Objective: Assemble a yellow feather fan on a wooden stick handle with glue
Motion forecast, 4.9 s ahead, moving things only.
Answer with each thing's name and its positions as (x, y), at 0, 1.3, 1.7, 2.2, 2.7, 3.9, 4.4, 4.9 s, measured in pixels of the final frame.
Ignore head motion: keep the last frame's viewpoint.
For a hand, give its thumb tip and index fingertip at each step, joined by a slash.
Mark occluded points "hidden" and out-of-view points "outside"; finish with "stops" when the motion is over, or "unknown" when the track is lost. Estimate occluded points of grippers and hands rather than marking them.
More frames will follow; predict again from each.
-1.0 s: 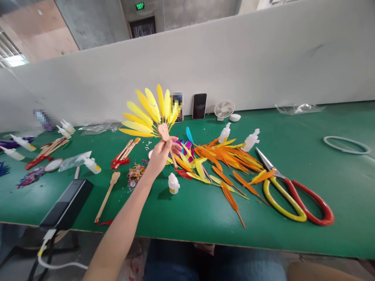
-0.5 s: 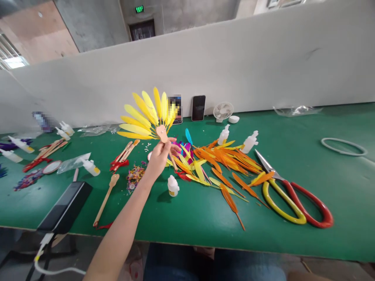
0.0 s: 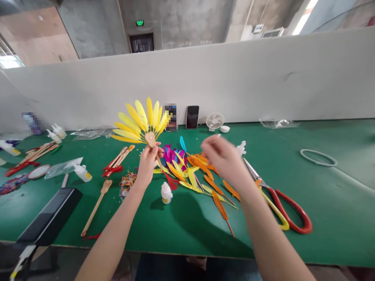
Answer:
yellow feather fan with wooden handle: (144, 128) (158, 129) (163, 131) (159, 132) (155, 133) (157, 138) (182, 127) (196, 118)
left hand: (159, 145)/(159, 145) (157, 148)/(156, 152) (158, 149)/(157, 153) (162, 150)/(154, 153) (154, 149)/(153, 156) (159, 154)/(163, 161) (146, 145)/(144, 154) (136, 163)/(131, 173)
right hand: (194, 153)/(191, 154) (204, 154)/(200, 155) (199, 164)/(200, 165) (197, 159)/(194, 159) (200, 163)/(195, 162) (161, 178)/(165, 178) (174, 164)/(176, 166) (190, 154)/(190, 156)

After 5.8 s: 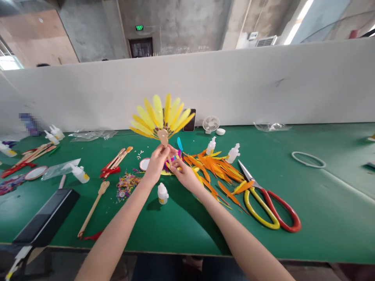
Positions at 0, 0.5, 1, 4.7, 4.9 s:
yellow feather fan with wooden handle: (162, 125) (144, 122) (146, 124) (143, 130) (145, 130)
left hand: (170, 145)/(171, 147) (149, 142)/(152, 147) (149, 144)/(152, 150) (147, 147)/(148, 152) (148, 147)/(150, 153)
right hand: (171, 166)/(172, 167) (170, 175)/(167, 175) (182, 162)/(183, 164) (156, 177)/(151, 175) (157, 178)/(155, 177)

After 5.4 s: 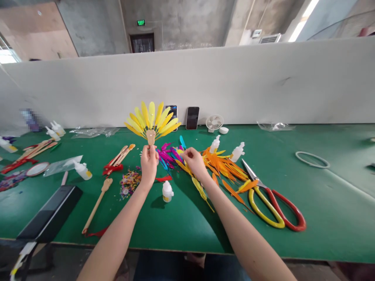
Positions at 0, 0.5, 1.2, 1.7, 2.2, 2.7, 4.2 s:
yellow feather fan with wooden handle: (152, 126) (159, 130) (163, 131) (160, 131) (157, 130) stops
single yellow feather: (180, 152) (183, 155) (176, 154) (166, 159) (162, 157) (162, 157) (163, 151)
left hand: (154, 144)/(156, 150) (162, 148)/(162, 154) (166, 150)/(162, 152) (167, 153)/(164, 159) unknown
right hand: (180, 154)/(184, 156) (185, 164)/(185, 164) (174, 162)/(172, 159) (167, 163)/(170, 167) (169, 161)/(172, 164) (166, 164)/(169, 167) (170, 160)/(169, 163)

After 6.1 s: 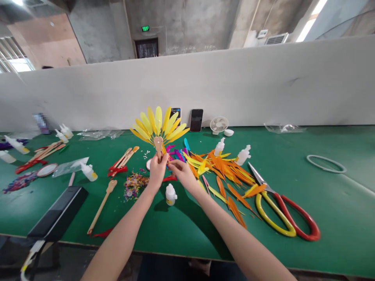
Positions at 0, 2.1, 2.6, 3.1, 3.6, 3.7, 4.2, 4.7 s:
yellow feather fan with wooden handle: (159, 132) (164, 133) (170, 134) (154, 131) (168, 134) stops

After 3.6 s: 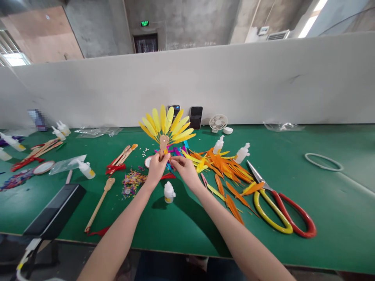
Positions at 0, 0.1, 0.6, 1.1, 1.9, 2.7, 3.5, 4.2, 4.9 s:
yellow feather fan with wooden handle: (166, 131) (168, 131) (167, 132) (168, 132) (162, 130) (170, 131) (163, 128) (156, 128) (159, 132)
single yellow feather: (166, 153) (168, 153) (168, 154) (168, 153) (163, 149) (169, 153) (164, 150) (178, 147) (195, 147)
left hand: (169, 154)/(165, 160) (171, 155)/(167, 161) (170, 153)/(165, 159) (171, 154)/(166, 160) (168, 150)/(160, 157) (174, 155)/(166, 159) (170, 150)/(162, 157) (159, 144)/(162, 149) (163, 144)/(163, 150)
right hand: (172, 160)/(170, 161) (172, 160)/(171, 164) (173, 165)/(172, 168) (171, 160)/(169, 163) (172, 162)/(171, 165) (172, 161)/(172, 164) (172, 158)/(171, 165) (174, 159)/(176, 162) (184, 155)/(189, 157)

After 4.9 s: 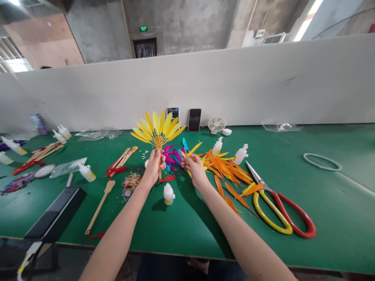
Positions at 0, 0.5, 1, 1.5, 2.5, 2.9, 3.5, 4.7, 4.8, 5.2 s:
yellow feather fan with wooden handle: (159, 134) (165, 135) (155, 134) (157, 135) (156, 137) (158, 140) (160, 142) (163, 143) stops
single yellow feather: (194, 149) (192, 150) (195, 154) (194, 154) (197, 151) (187, 142) (177, 135) (180, 141) stops
left hand: (162, 147)/(162, 152) (164, 152)/(160, 154) (162, 152)/(155, 155) (162, 152)/(155, 155) (160, 150)/(158, 151) (163, 153)/(159, 156) (165, 155)/(163, 156) (169, 155)/(166, 156) stops
right hand: (183, 157)/(189, 158) (182, 156)/(187, 159) (185, 154)/(188, 158) (187, 157)/(187, 157) (189, 149)/(192, 153) (179, 144)/(180, 145) (172, 138)/(174, 143) (175, 137)/(180, 123) (174, 137)/(181, 124) (176, 139)/(177, 135)

